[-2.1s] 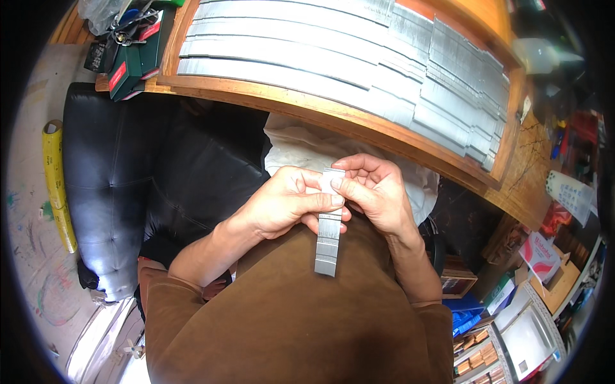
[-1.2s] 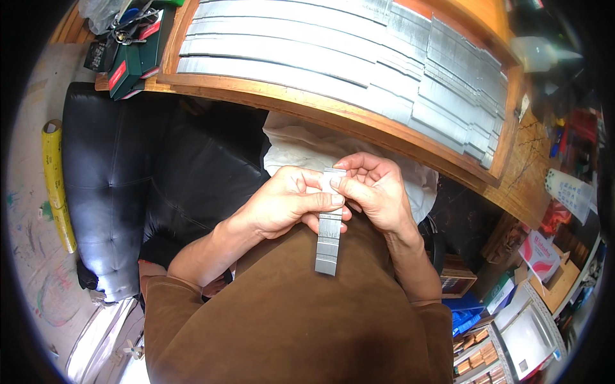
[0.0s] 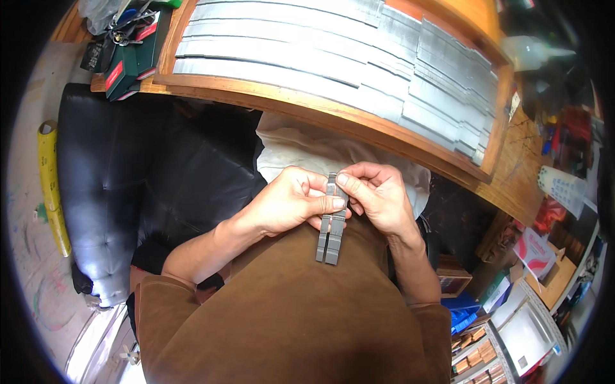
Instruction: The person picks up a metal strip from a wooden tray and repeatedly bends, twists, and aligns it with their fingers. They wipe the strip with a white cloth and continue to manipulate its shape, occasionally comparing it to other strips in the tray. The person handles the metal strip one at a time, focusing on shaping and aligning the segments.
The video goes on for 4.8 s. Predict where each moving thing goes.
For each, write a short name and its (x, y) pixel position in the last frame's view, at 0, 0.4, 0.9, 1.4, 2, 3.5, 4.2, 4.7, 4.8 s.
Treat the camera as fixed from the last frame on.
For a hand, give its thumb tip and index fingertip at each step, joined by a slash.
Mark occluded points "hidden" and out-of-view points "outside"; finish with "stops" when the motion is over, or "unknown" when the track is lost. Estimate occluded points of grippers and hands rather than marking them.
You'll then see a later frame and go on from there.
bunch of segmented metal strips: (332, 220) (334, 219) (340, 217) (343, 207) (392, 211) (350, 215) (334, 223) stops
left hand: (345, 200)/(350, 201) (349, 199)/(353, 201) (354, 199)/(356, 200) (357, 186)/(358, 187) (402, 196)/(396, 202) (365, 199)/(370, 197) (343, 199)/(352, 200) stops
right hand: (341, 178)/(336, 179) (346, 177)/(341, 178) (355, 177)/(349, 178) (526, 177)/(519, 175) (409, 168)/(407, 173) (363, 180)/(355, 171) (343, 181)/(335, 173) (340, 184)/(333, 173) (344, 184)/(338, 170)

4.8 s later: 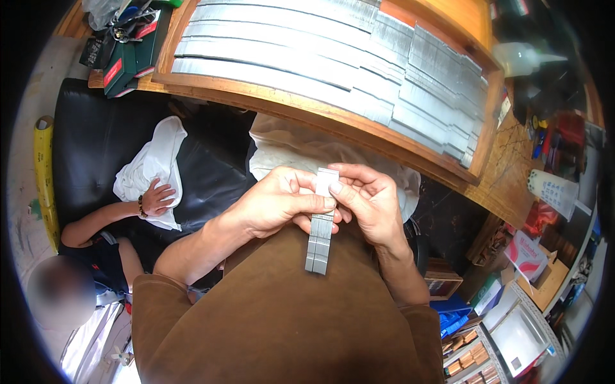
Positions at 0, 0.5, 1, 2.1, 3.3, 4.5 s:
bunch of segmented metal strips: (322, 222) (321, 222) (323, 222) (322, 220) (355, 211) (347, 215)
left hand: (332, 200)/(340, 199) (333, 199)/(340, 198) (334, 201)/(342, 203) (336, 201)/(343, 198) (370, 198)/(353, 203) (363, 200)/(366, 199)
right hand: (335, 185)/(330, 172) (336, 185)/(337, 172) (336, 186)/(339, 175) (341, 184)/(342, 174) (507, 185)/(507, 173) (363, 180)/(359, 175)

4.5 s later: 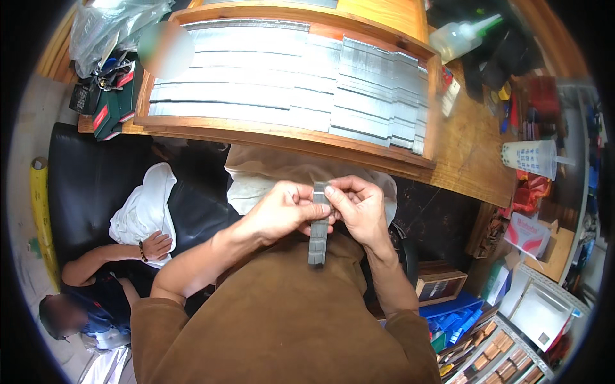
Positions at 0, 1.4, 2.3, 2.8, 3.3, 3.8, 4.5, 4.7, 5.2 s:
bunch of segmented metal strips: (319, 225) (338, 238) (289, 219) (281, 229) (286, 230) (281, 228) (292, 187) (273, 196) (262, 196)
left hand: (330, 207)/(335, 207) (356, 224)/(354, 228) (296, 203)/(302, 204) (285, 209)/(293, 209) (291, 208)/(299, 210) (286, 209)/(294, 210) (293, 190)/(293, 190) (276, 200)/(280, 192) (267, 198)/(268, 194)
right hand: (328, 189)/(326, 186) (354, 199)/(345, 201) (284, 187)/(284, 191) (283, 200)/(274, 194) (284, 194)/(279, 195) (281, 195)/(275, 190) (291, 184)/(288, 170) (276, 197)/(270, 185) (259, 197)/(252, 186)

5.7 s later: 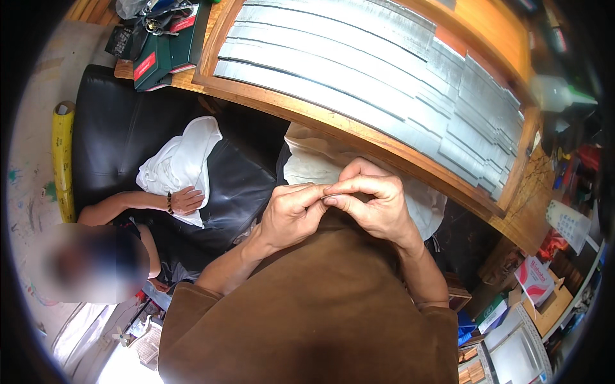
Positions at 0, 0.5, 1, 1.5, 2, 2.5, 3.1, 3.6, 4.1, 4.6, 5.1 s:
bunch of segmented metal strips: (329, 197) (280, 175) (301, 213) (307, 223) (306, 223) (282, 212) (375, 211) (342, 196) (328, 197) (332, 196) (333, 198)
white wiping cloth: (349, 159) (373, 173) (366, 180) (371, 185) (368, 187) (359, 178) (354, 169) stops
left hand: (329, 199)/(336, 190) (284, 163)/(286, 161) (312, 202)/(313, 202) (319, 223)/(322, 214) (316, 224)/(321, 215) (292, 212)/(298, 200) (397, 191)/(400, 197) (340, 197)/(351, 192) (328, 198)/(338, 192) stops
right hand: (331, 199)/(328, 190) (324, 165)/(336, 144) (354, 175)/(328, 165) (319, 198)/(315, 181) (319, 200)/(318, 187) (303, 205)/(302, 183) (400, 178)/(390, 178) (343, 201)/(342, 186) (328, 203)/(328, 191) (336, 202)/(334, 190) (335, 202)/(338, 195)

